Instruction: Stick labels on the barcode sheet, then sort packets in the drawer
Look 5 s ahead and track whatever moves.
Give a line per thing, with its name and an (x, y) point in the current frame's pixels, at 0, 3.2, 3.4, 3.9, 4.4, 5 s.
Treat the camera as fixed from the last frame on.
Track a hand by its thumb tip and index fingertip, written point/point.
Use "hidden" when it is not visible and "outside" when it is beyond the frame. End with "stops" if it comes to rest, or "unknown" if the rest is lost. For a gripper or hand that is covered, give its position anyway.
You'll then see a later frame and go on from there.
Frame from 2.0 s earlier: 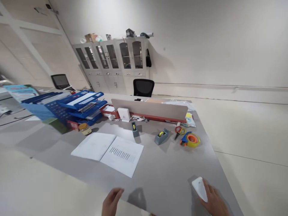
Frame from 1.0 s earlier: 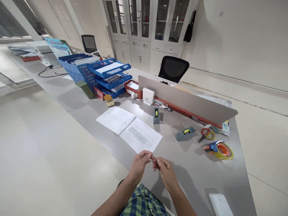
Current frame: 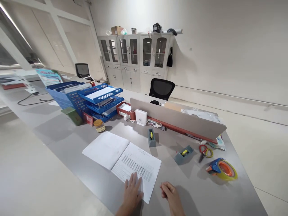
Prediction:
open barcode sheet booklet: (121, 157) (123, 166) stops
small piece of clear tape: hidden hidden (162, 147) (179, 183) (178, 197) (177, 197)
left hand: (137, 194)/(141, 179) (139, 176)/(139, 181) (139, 175)/(138, 181) (147, 190)/(147, 193) (151, 178)/(151, 183) (151, 177)/(150, 181)

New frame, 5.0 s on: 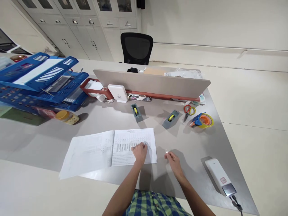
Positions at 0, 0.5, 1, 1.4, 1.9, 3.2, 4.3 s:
small piece of clear tape: (166, 152) (152, 159) (148, 162) (148, 150) (149, 145) (147, 146) (149, 145)
left hand: (144, 145)/(144, 148) (148, 155)/(152, 161) (147, 160)/(147, 162) (145, 149)/(146, 150) (145, 143)/(146, 144) (142, 144)/(143, 144) (145, 147)/(146, 151)
right hand: (167, 154)/(166, 158) (152, 161)/(153, 165) (150, 164)/(150, 166) (149, 155)/(149, 150) (150, 149)/(150, 148) (150, 149)/(150, 148) (152, 148)/(152, 146)

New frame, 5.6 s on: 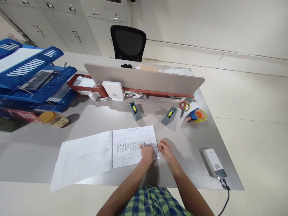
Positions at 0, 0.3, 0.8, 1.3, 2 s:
small piece of clear tape: (155, 143) (156, 143) (153, 142) (152, 142) (149, 143)
left hand: (150, 149)/(151, 150) (149, 150)/(151, 150) (143, 144)/(144, 145) (143, 144)/(144, 145) (144, 142)/(145, 147)
right hand: (160, 144)/(161, 143) (160, 145)/(162, 143) (159, 145)/(160, 144) (157, 145)/(158, 144) (152, 146)/(153, 145)

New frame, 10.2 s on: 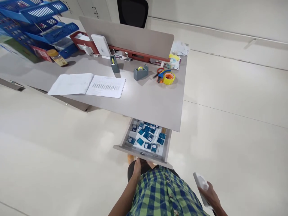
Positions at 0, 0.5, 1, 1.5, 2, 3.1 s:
white power bank: (202, 187) (198, 191) (196, 189) (193, 186) (192, 187) (188, 182)
right hand: (199, 186)/(206, 182) (198, 195)/(203, 190) (196, 195)/(201, 188) (194, 192)/(199, 185) (191, 191)/(196, 185) (187, 187)/(193, 181)

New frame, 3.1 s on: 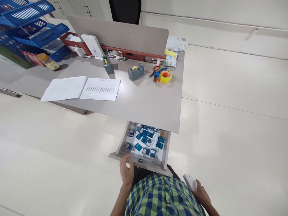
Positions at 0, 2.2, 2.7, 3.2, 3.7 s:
white power bank: (190, 182) (190, 187) (188, 201) (187, 205) (187, 206)
left hand: (130, 159)/(130, 155) (139, 164)/(140, 161) (122, 160)/(119, 161) (125, 157)/(122, 157) (125, 156)/(120, 156)
right hand: (190, 187)/(195, 180) (190, 192)/(195, 187) (188, 207)/(194, 201) (186, 213)/(192, 205) (186, 213)/(192, 206)

